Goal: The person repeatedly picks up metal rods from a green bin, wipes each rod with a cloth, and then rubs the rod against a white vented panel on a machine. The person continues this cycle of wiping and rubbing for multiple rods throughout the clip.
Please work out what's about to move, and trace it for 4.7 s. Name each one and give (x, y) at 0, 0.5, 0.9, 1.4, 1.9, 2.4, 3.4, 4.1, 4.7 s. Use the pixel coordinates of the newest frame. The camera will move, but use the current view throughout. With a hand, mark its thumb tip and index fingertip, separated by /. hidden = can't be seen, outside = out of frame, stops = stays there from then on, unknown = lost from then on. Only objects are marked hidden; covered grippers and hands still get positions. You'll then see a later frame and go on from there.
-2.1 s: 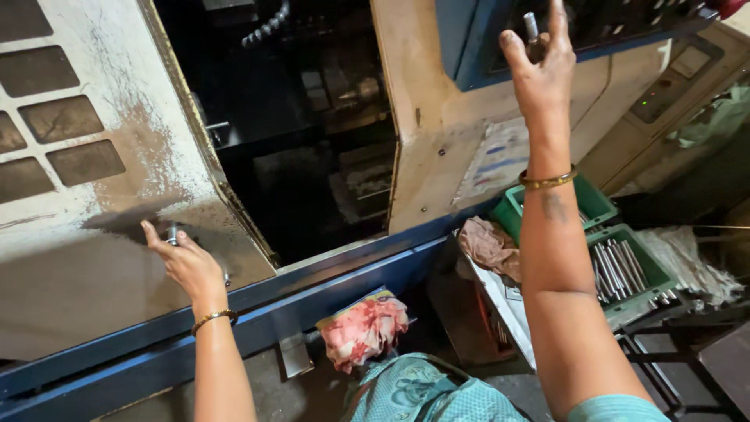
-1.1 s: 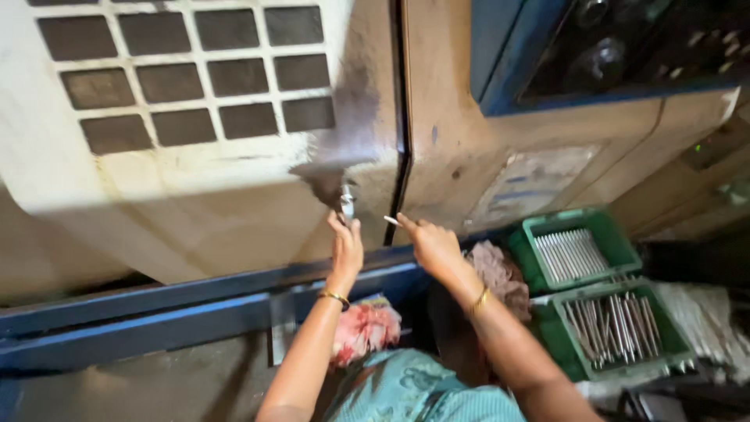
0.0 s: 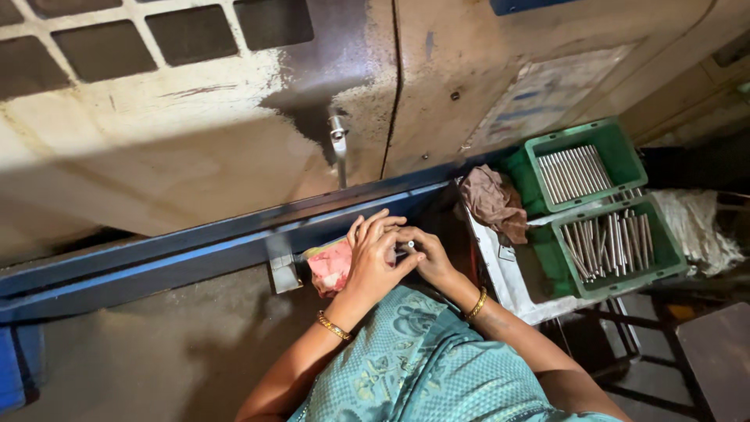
short shiny metal rod: (410, 245) (421, 247) (444, 229) (457, 222) (469, 214) (483, 205) (469, 225) (477, 220) (504, 210)
left hand: (417, 259)/(403, 240) (422, 237)/(415, 245) (441, 233)/(443, 222) (490, 249)/(493, 241) (472, 233)/(470, 229) (450, 196)/(460, 212) (459, 195)/(460, 217) (464, 192)/(464, 216) (495, 214)/(491, 224)
right hand: (397, 247)/(393, 239) (412, 248)/(408, 240) (440, 239)/(438, 230) (505, 256)/(505, 249) (490, 245)/(494, 227) (486, 217)/(479, 213) (480, 232)/(475, 233) (482, 228)/(484, 222) (510, 221)/(504, 217)

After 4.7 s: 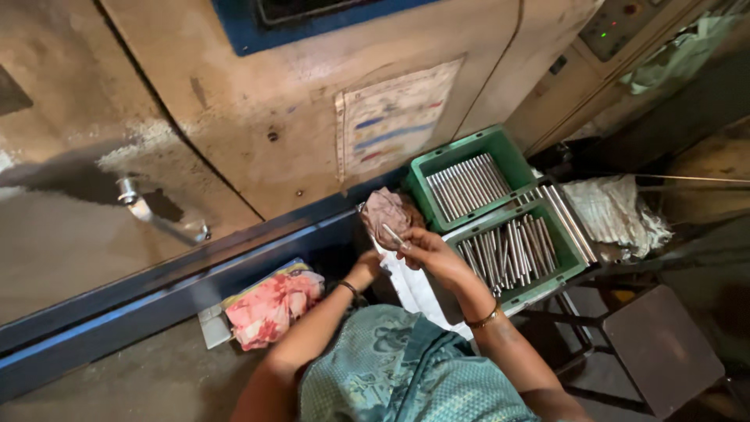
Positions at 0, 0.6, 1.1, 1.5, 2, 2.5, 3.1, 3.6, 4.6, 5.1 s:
short shiny metal rod: (395, 237) (450, 189) (435, 190) hidden hidden hidden hidden hidden hidden hidden
pinkish-brown cloth rag: (389, 215) (389, 215) (393, 220) (399, 216) (380, 215) (278, 266) (249, 287) (194, 338) (204, 325) (212, 294)
left hand: (396, 240)/(396, 250) (416, 249)/(427, 238) (415, 263)/(417, 231) (408, 214)/(401, 187) (333, 234)/(341, 196) (225, 297)/(219, 271) (211, 337)/(193, 310) (204, 320)/(210, 308) (212, 307)/(218, 294) (217, 276)/(214, 259)
right hand: (402, 248)/(397, 245) (436, 186)/(440, 172) (440, 190)/(434, 182) (437, 177)/(442, 159) (412, 205)/(390, 199) (290, 221)/(278, 215) (245, 271)/(246, 273) (199, 337)/(191, 312) (217, 359)/(219, 369) (256, 310)/(246, 264)

